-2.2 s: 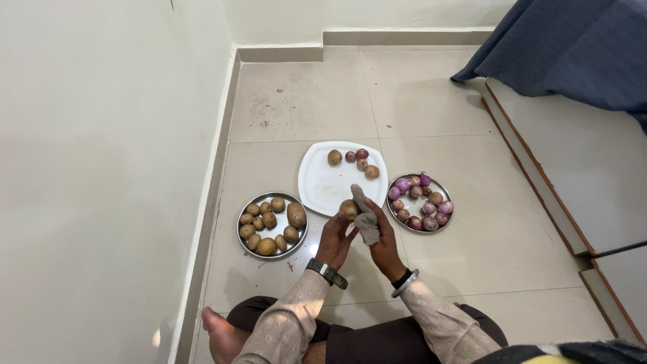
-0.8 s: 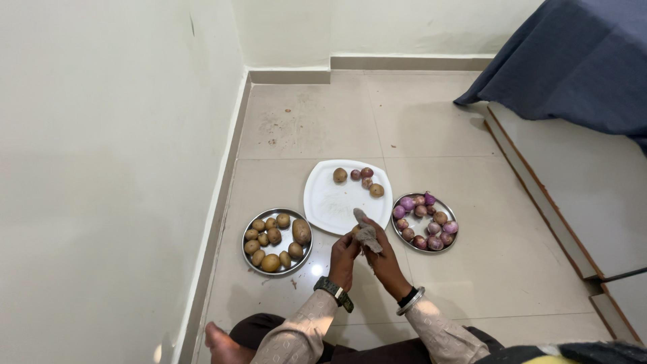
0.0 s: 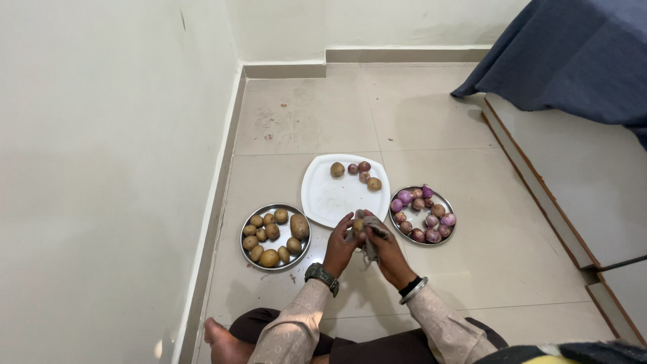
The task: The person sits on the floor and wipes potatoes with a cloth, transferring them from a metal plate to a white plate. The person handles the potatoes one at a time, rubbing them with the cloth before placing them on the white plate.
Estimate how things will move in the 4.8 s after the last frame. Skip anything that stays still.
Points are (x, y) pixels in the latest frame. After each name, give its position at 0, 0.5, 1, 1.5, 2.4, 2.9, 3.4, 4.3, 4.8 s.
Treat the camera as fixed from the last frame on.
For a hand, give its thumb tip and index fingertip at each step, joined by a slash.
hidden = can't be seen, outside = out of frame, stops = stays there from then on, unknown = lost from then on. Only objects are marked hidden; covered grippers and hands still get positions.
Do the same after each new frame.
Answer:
grey cloth: (372, 235) (383, 223) (379, 224) (395, 219) (371, 225) (377, 238) stops
brown potato: (358, 226) (353, 229) (351, 238) (314, 211) (349, 221) (363, 232) (357, 226) (350, 220) (359, 225)
left hand: (364, 233)/(359, 222) (339, 228)/(359, 218) (334, 234)/(364, 228) (296, 217)/(321, 199) (348, 226)/(349, 217) (367, 247)/(361, 220) (357, 232)/(354, 217) (358, 233)/(343, 210) (363, 235)/(356, 217)
right hand: (369, 229)/(364, 214) (394, 216)/(388, 209) (378, 224)/(374, 209) (417, 210)/(397, 203) (368, 234)/(375, 205) (379, 221)/(361, 223) (376, 224)/(364, 217) (389, 219)/(365, 216) (385, 220)/(367, 219)

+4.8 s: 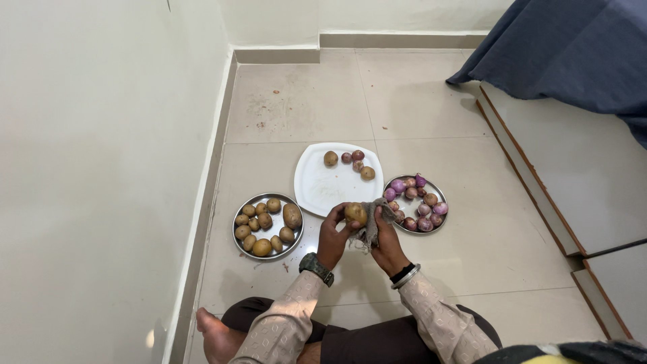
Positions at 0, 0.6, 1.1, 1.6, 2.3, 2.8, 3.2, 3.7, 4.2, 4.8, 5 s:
brown potato: (355, 214) (354, 214) (354, 214) (360, 222) (367, 226) (359, 221) (351, 215) (371, 237) (361, 220) (354, 215) (364, 222)
left hand: (359, 224)/(352, 206) (359, 226)/(349, 205) (355, 221)/(351, 206) (363, 236)/(358, 213) (370, 236)/(366, 215) (364, 232)/(358, 212) (354, 217)/(352, 205) (372, 250)/(373, 227) (367, 232)/(361, 213) (359, 224)/(354, 208) (369, 233)/(363, 213)

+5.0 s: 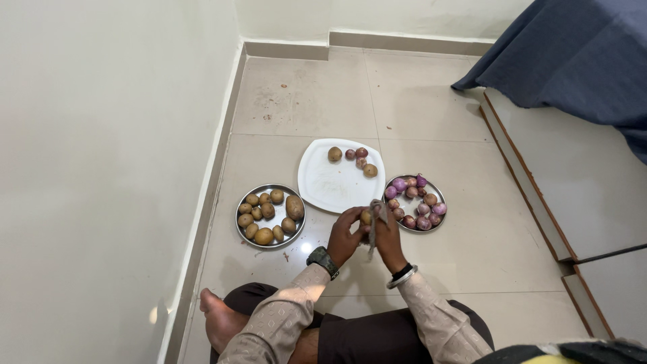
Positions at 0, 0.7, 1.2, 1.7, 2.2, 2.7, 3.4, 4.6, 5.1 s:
grey cloth: (376, 220) (376, 220) (377, 212) (384, 214) (381, 213) (372, 214) (369, 216) (373, 215) (392, 206)
brown potato: (366, 216) (362, 210) (366, 222) (372, 219) (368, 217) (355, 218) (284, 204) stops
left hand: (370, 228)/(365, 209) (361, 214)/(362, 201) (372, 236)/(367, 211) (364, 217)/(358, 202) (371, 232)/(365, 207) (361, 228)/(348, 214) (273, 180)/(241, 175) (362, 219)/(359, 222) (346, 195)/(336, 177)
right hand: (377, 209)/(370, 206) (390, 207)/(371, 203) (392, 208)/(375, 199) (403, 205)/(378, 199) (401, 206)/(375, 202) (390, 205)/(372, 202) (393, 204)/(374, 201) (392, 203)/(374, 203) (413, 199)/(398, 192)

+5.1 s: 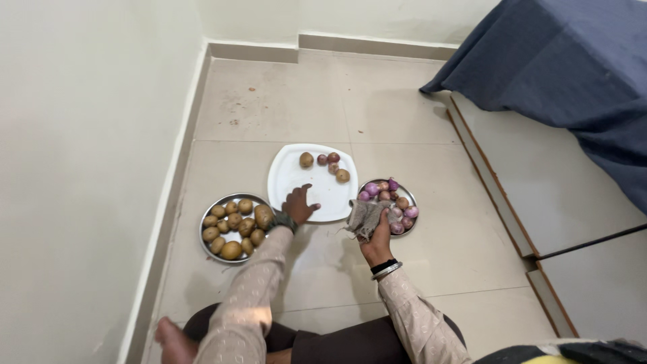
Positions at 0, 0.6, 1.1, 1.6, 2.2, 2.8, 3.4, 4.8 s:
grey cloth: (367, 217) (368, 216) (370, 210) (364, 211) (331, 245) (349, 253) (350, 238) (317, 255)
brown potato: (306, 160) (295, 160) (310, 169) (328, 220) (315, 241) (308, 252) (333, 260) (306, 251)
left hand: (319, 207)/(309, 187) (296, 161)/(299, 154) (317, 169)/(307, 170) (319, 214)/(335, 221) (305, 232)/(325, 233) (310, 244)/(314, 238) (343, 266)/(335, 244) (316, 247)/(314, 231)
right hand: (388, 210)/(372, 203) (396, 209)/(374, 202) (385, 199)/(373, 197) (388, 205)/(378, 200) (336, 250)/(340, 233) (362, 248)/(351, 239) (359, 239)/(341, 233) (321, 266)/(313, 241)

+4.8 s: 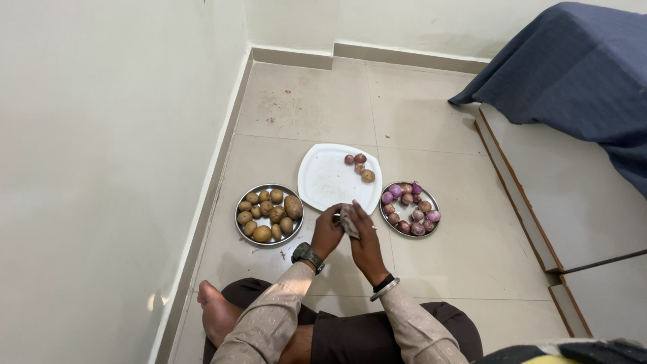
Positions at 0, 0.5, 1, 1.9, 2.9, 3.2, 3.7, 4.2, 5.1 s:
grey cloth: (349, 220) (361, 216) (371, 225) (365, 221) (349, 218) (373, 219) (373, 220) (371, 215) (374, 212)
brown potato: (339, 217) (347, 215) (360, 220) (347, 206) (340, 213) (360, 219) (362, 221) (356, 216) (359, 216)
left hand: (346, 219)/(345, 206) (353, 224)/(346, 207) (362, 234)/(358, 209) (348, 213)/(345, 199) (352, 221)/(340, 202) (358, 232)/(356, 207) (361, 236)/(357, 210) (359, 227)/(351, 200) (357, 222)/(359, 217)
right hand: (351, 231)/(346, 207) (357, 223)/(357, 204) (376, 215)/(365, 214) (370, 216)/(367, 209) (356, 233)/(354, 219) (375, 216)/(373, 208) (375, 214)/(371, 207) (371, 213)/(369, 206) (375, 219)/(377, 204)

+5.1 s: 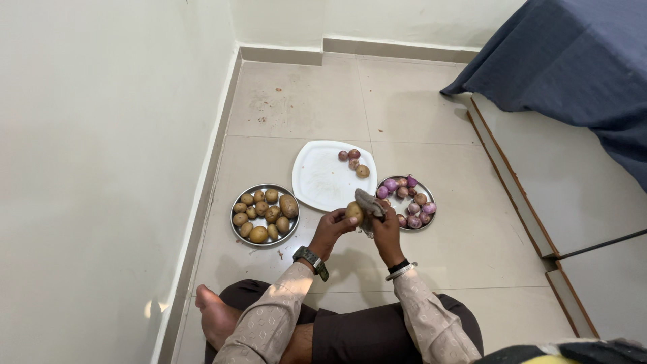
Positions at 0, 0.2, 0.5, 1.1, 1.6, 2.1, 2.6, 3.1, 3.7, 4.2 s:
grey cloth: (369, 207) (348, 214) (368, 206) (365, 206) (344, 216) (342, 215) (366, 211) (359, 211) (352, 214) (346, 215)
brown potato: (354, 212) (335, 200) (354, 214) (355, 214) (345, 206) (334, 198) (351, 212) (344, 212) (342, 206) (340, 200)
left hand: (352, 219)/(354, 213) (333, 205)/(340, 204) (349, 216)/(356, 209) (356, 223)/(351, 208) (340, 213)/(343, 204) (331, 207)/(338, 200) (342, 211)/(354, 208) (334, 208)/(349, 206) (336, 210)/(348, 207) (344, 214)/(340, 196)
right hand: (370, 214)/(372, 199) (355, 225)/(350, 207) (367, 211)/(367, 193) (367, 210)/(363, 194) (345, 226)/(342, 203) (349, 226)/(343, 203) (364, 215)/(360, 201) (360, 214)/(352, 202) (356, 218)/(354, 202) (355, 224)/(351, 204)

